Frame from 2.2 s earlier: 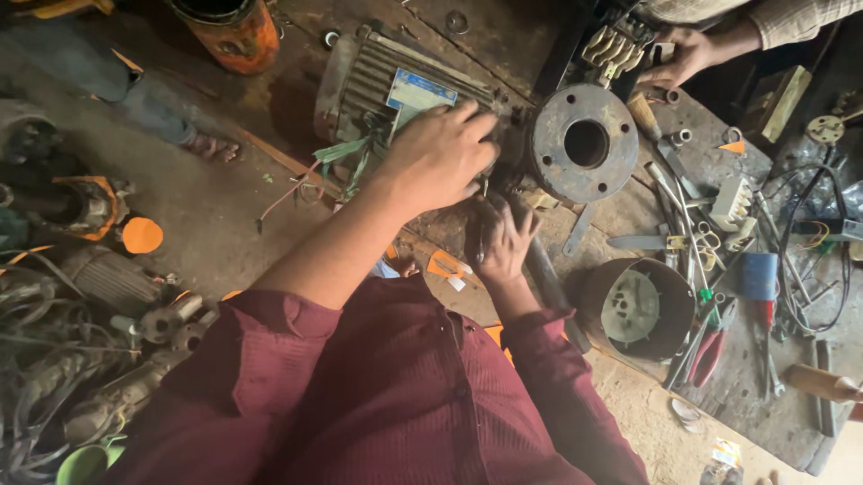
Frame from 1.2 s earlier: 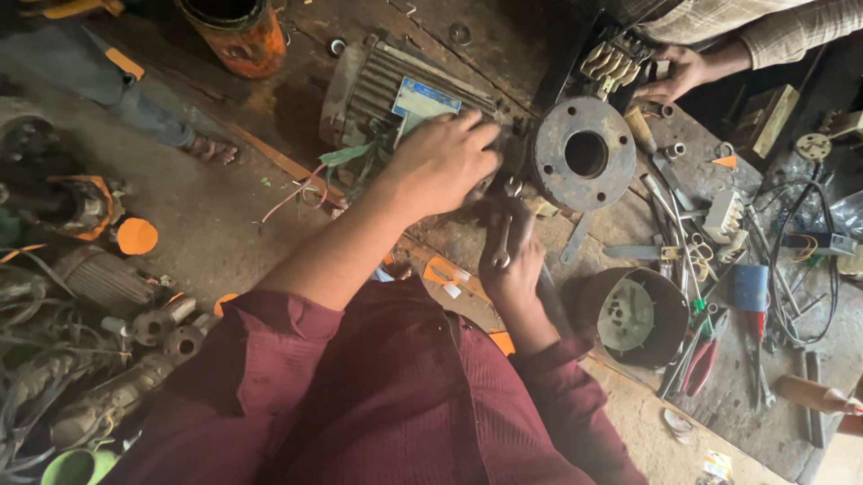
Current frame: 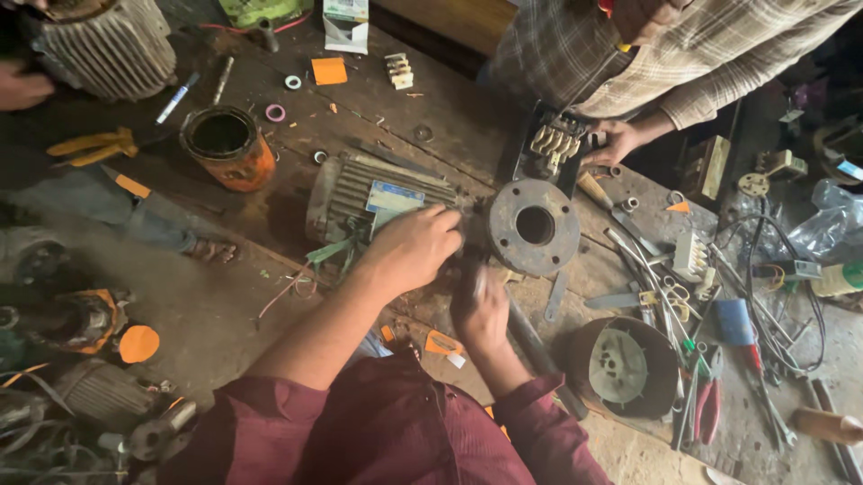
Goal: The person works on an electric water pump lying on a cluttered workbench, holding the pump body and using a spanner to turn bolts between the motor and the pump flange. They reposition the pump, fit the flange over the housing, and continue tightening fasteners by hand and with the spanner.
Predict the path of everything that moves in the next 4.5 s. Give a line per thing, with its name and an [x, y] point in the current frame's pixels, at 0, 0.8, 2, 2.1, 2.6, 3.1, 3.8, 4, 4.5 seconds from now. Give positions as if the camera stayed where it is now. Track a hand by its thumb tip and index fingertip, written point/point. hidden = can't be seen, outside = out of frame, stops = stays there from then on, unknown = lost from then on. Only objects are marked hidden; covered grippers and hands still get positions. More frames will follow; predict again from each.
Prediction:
small steel spanner: [480, 280] [456, 299] [480, 292] [484, 248] [459, 304] [457, 292] [474, 319] [465, 304] [480, 248]
left hand: [444, 252]/[443, 246] [444, 265]/[441, 250] [439, 251]/[443, 240] [449, 238]/[454, 229] [445, 266]/[449, 238] [445, 265]/[448, 241] [445, 266]/[453, 234] [446, 266]/[453, 237] [436, 246]/[457, 228]
right hand: [458, 268]/[471, 245] [452, 293]/[454, 283] [465, 271]/[465, 263] [468, 252]/[469, 254] [454, 310]/[454, 290] [448, 303]/[445, 283] [458, 305]/[455, 299] [456, 301]/[455, 285] [456, 263]/[462, 260]

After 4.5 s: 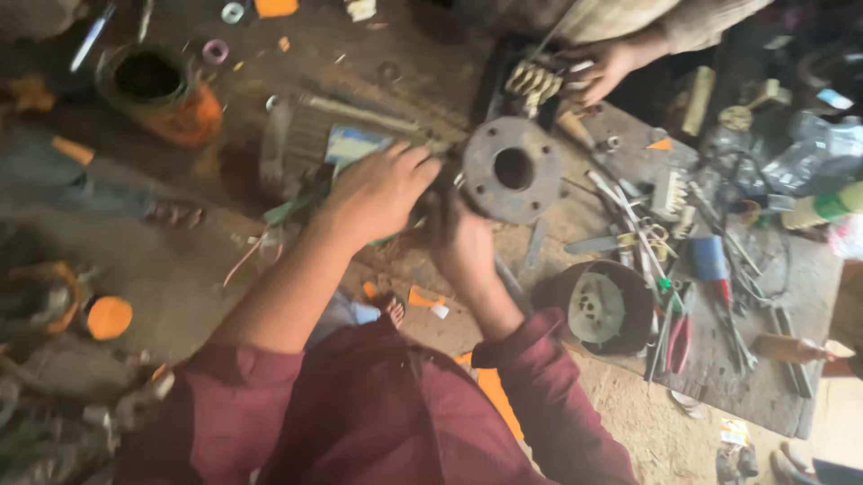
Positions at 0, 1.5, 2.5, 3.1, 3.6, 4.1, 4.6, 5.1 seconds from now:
small steel spanner: [456, 195] [436, 203] [471, 271] [452, 252] [440, 252] [450, 202] [442, 203] [450, 206]
left hand: [408, 196]/[429, 175] [404, 203]/[424, 182] [433, 219]/[435, 194] [414, 220]/[423, 200] [413, 219]/[428, 202] [399, 197]/[420, 179] [401, 193]/[421, 185] [397, 193]/[425, 178]
right hand: [432, 214]/[437, 210] [426, 222]/[433, 201] [453, 265]/[448, 258] [442, 255]/[443, 240] [436, 255]/[437, 240] [441, 213]/[451, 199] [427, 210]/[434, 205] [439, 209]/[447, 202]

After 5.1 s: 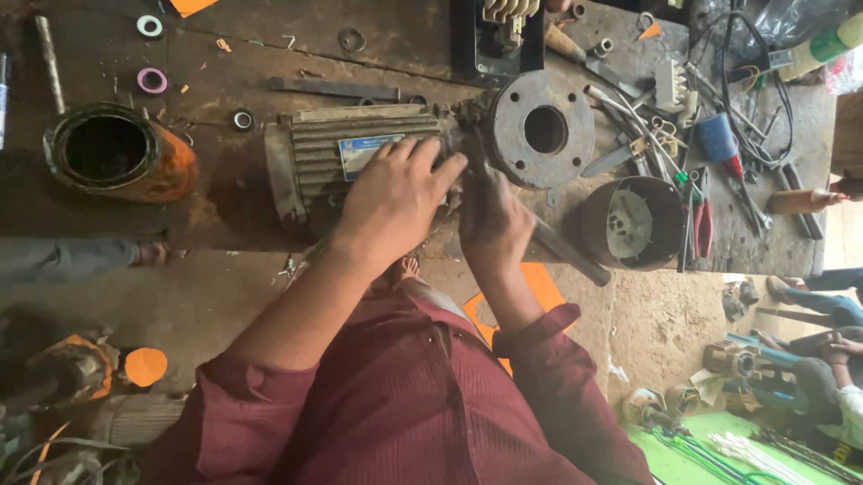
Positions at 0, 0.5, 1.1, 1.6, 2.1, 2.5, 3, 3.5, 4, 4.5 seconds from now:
small steel spanner: [481, 178] [470, 237] [485, 240] [484, 219] [482, 242] [469, 234] [476, 240] [496, 239] [470, 244] [465, 235]
left hand: [432, 186]/[455, 161] [447, 204]/[446, 179] [442, 193]/[445, 175] [443, 186]/[446, 175] [444, 196]/[451, 172] [443, 187]/[449, 172] [445, 185]/[447, 174] [443, 191]/[446, 176] [451, 200]/[447, 177] [447, 190]/[442, 179]
right hand: [471, 184]/[477, 175] [464, 235]/[462, 223] [479, 242]/[475, 234] [483, 202]/[477, 187] [477, 240]/[475, 229] [458, 234]/[461, 221] [471, 227]/[468, 213] [487, 235]/[482, 225] [458, 238]/[461, 231] [450, 232]/[456, 222]

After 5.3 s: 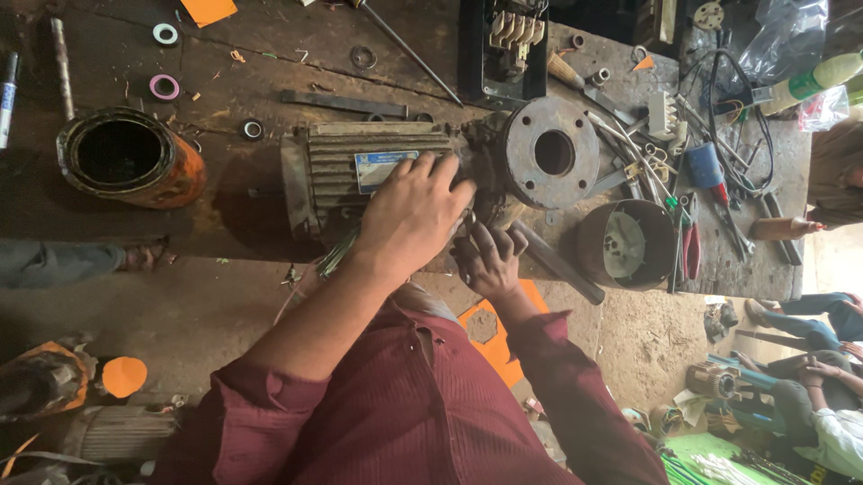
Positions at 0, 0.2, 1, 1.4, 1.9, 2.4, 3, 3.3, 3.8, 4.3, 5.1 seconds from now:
electric water pump with round flange: [440, 171] [440, 172] [440, 170] [443, 169] [443, 169] [445, 168] [451, 166] [451, 166] [452, 167] [456, 164] [449, 166]
small steel spanner: [471, 245] [481, 247] [467, 242] [498, 228] [475, 252] [486, 246] [494, 226] [489, 208] [498, 185] [495, 193] [471, 244]
left hand: [453, 203]/[451, 196] [452, 202]/[452, 197] [454, 202]/[453, 197] [448, 201]/[453, 196] [453, 203]/[452, 195] [455, 211]/[477, 182] [520, 256]/[501, 247] [511, 210]/[491, 209] [510, 153]/[490, 160] [512, 177]/[485, 184] [490, 265]/[472, 264]
right hand: [458, 249]/[460, 237] [475, 242]/[474, 228] [457, 250]/[468, 240] [485, 222]/[489, 204] [471, 248]/[472, 235] [473, 240]/[472, 229] [492, 265]/[487, 232] [563, 177]/[572, 154] [539, 161]/[541, 121] [544, 158]/[544, 125] [546, 159]/[544, 125]

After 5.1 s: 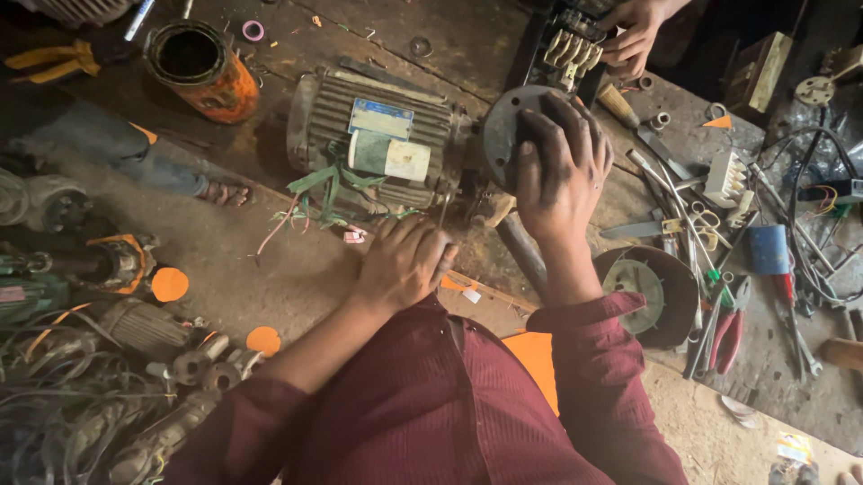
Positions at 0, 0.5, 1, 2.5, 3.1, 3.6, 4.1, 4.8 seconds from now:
electric water pump with round flange: [442, 141] [441, 139] [435, 148] [437, 152] [446, 152] [419, 114] [413, 99] [409, 114]
small steel spanner: [442, 222] [464, 221] [449, 204] [491, 262] [651, 174] [590, 40] hidden hidden
left hand: [453, 249]/[439, 243] [482, 245]/[460, 239] [475, 254]/[471, 253] [484, 373]/[504, 339] [356, 109]/[371, 95] [358, 195]/[352, 156] [322, 92]/[322, 76] [322, 48]/[342, 37]
right hand: [524, 146]/[530, 112] [526, 147]/[532, 117] [524, 149]/[530, 121] [526, 272]/[498, 255] [635, 156]/[643, 154] outside unknown

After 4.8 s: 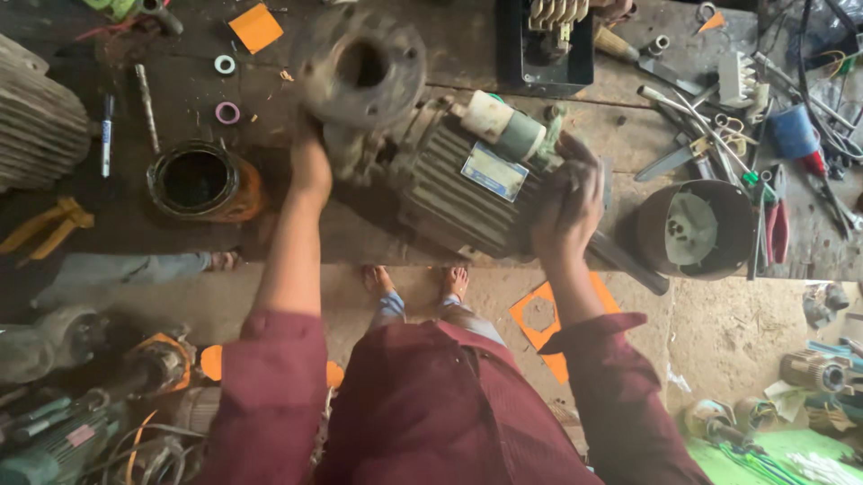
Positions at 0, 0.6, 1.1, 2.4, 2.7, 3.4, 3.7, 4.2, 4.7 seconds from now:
electric water pump with round flange: [438, 145] [416, 175] [410, 181] [424, 175] stops
small steel spanner: hidden [658, 226] [497, 281] [440, 276] [420, 261] [418, 252] [414, 244] [416, 243] [408, 249]
left hand: [307, 102]/[317, 78] [308, 198]/[306, 163] [302, 199]/[287, 175] [409, 226]/[411, 220] [416, 227]/[419, 222] [404, 271]/[417, 241] [401, 276]/[418, 243] [401, 261]/[409, 239] [394, 247]/[409, 238]
right hand: [559, 170]/[556, 158] [658, 226]/[659, 211] [496, 291]/[500, 278] [447, 285]/[448, 274] [426, 276]/[430, 268] [418, 270]/[420, 254] [415, 265]/[417, 248] [408, 264]/[414, 252] [408, 264]/[418, 238]

